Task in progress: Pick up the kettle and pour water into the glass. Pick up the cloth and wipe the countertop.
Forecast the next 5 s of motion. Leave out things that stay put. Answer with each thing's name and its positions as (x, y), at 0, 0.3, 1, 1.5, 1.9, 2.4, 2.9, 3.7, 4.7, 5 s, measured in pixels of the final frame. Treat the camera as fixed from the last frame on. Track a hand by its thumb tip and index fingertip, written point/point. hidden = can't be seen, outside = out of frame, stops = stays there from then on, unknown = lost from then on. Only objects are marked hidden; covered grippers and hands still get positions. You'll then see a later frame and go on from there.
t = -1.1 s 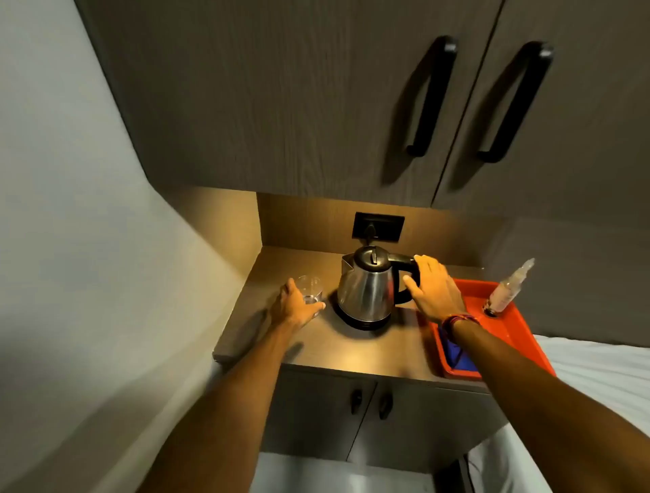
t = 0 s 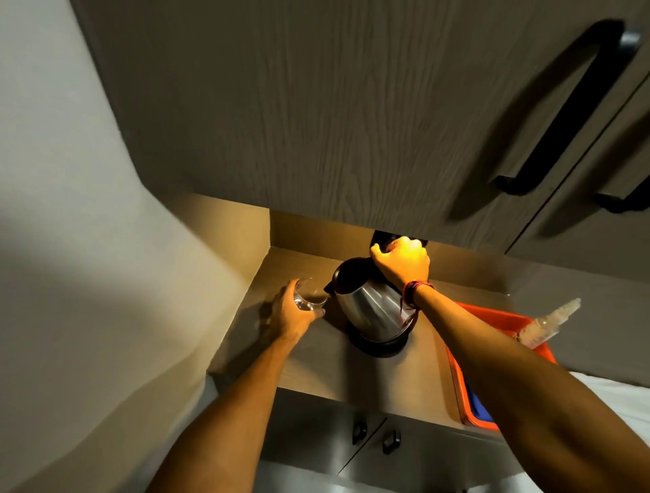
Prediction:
stainless steel electric kettle: (372, 301) (352, 301) (339, 301) (339, 301) (358, 298) (386, 300) (388, 308) stops
clear drinking glass: (310, 297) (295, 304) (292, 315) (293, 317) (301, 308) (319, 301) (320, 302) stops
blue folded cloth: (479, 408) (479, 408) (479, 408) (479, 408) (479, 408) hidden hidden (493, 399) (457, 349) (366, 365)
left hand: (326, 312)/(302, 283) (310, 320)/(291, 290) (304, 332)/(288, 300) (307, 334)/(286, 301) (317, 325)/(302, 297) (336, 316)/(313, 289) (338, 316)/(310, 289) (478, 385)/(475, 369) (441, 331)/(440, 347) (347, 348)/(344, 351)
right hand: (373, 248)/(388, 261) (338, 246)/(358, 262) (304, 261)/(320, 269) (300, 263)/(322, 275) (337, 243)/(357, 262) (424, 259)/(429, 283) (433, 276)/(434, 298) (505, 373)/(510, 379) (468, 350)/(453, 332) (379, 371)/(375, 362)

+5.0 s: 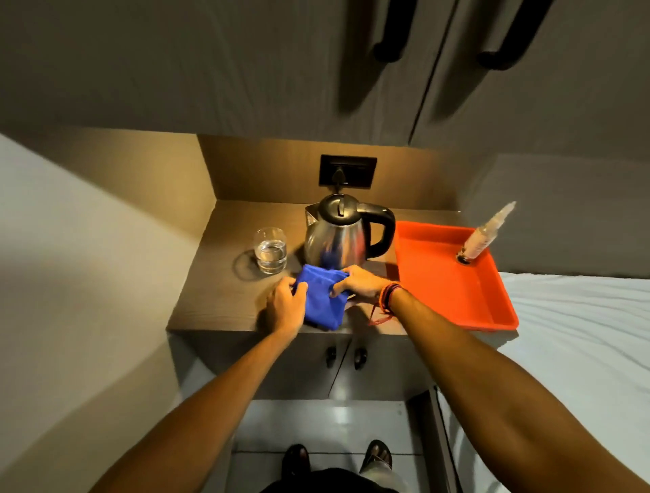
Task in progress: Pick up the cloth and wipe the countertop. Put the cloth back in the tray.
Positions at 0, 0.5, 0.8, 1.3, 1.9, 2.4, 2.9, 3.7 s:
clear drinking glass: (270, 251) (270, 251) (272, 246) (211, 246) (219, 237) (267, 262) (270, 267) (270, 267)
blue folded cloth: (322, 296) (282, 291) (284, 288) (269, 249) (249, 292) (309, 303) (315, 306) (437, 294)
left hand: (301, 283)/(300, 287) (266, 268)/(235, 253) (289, 257)/(260, 236) (233, 256)/(196, 236) (241, 248)/(206, 229) (284, 276)/(258, 253) (310, 293)/(289, 300) (426, 286)/(414, 280)
right hand: (333, 298)/(328, 291) (277, 306)/(278, 278) (273, 309)/(271, 281) (257, 262)/(259, 240) (246, 314)/(240, 288) (305, 322)/(304, 295) (335, 299)/(331, 294) (443, 301)/(449, 285)

